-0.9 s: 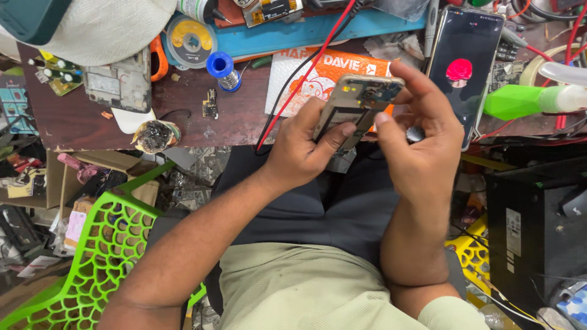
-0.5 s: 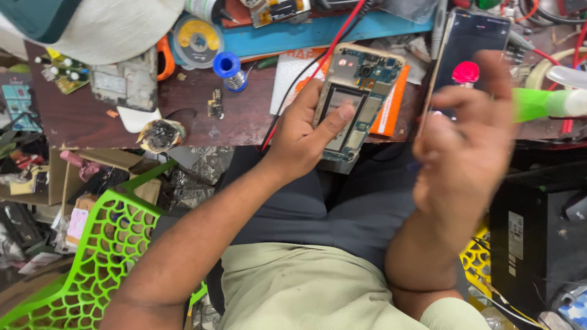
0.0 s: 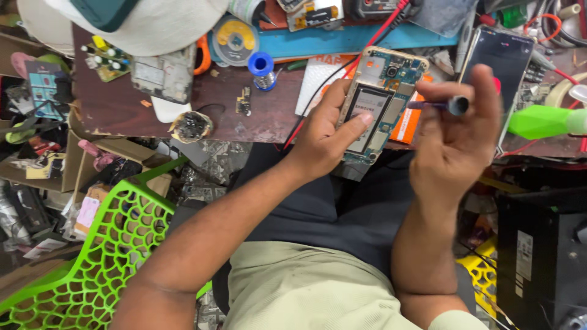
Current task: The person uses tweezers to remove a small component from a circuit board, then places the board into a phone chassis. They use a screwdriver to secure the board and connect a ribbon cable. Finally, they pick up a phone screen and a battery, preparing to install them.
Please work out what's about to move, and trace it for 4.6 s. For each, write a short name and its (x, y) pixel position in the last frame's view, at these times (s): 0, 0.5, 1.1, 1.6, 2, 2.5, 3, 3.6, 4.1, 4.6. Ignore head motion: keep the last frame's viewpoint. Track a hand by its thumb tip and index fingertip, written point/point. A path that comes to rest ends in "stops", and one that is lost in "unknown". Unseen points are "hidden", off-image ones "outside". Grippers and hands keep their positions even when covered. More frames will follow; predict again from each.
opened Samsung phone with exposed board and battery: (380, 110) (378, 96) (373, 85) (373, 74) (418, 75) (403, 78) (400, 78) (412, 75) (430, 84) (451, 91)
small blue screwdriver: (438, 105) hidden hidden hidden (415, 113) (415, 112) (414, 115) (416, 113) (430, 127) hidden
pale gold phone chassis frame: hidden outside outside outside outside outside outside (316, 125) (295, 87) (301, 99)
left hand: (366, 117)/(373, 83) (364, 111)/(368, 71) (354, 103)/(364, 71) (361, 120)/(355, 57) (377, 124)/(382, 71) (299, 14)/(297, 5) (312, 22)/(311, 27) (287, 162)/(264, 152) (254, 34)/outside (197, 51)/outside
right hand: (430, 110)/(486, 85) (438, 104)/(446, 95) (403, 98)/(390, 100) (395, 105)/(389, 85) (389, 105)/(400, 84) (383, 103)/(401, 77) (383, 104)/(397, 79) (387, 100)/(402, 84) (401, 106)/(422, 93) (456, 112)/(433, 87)

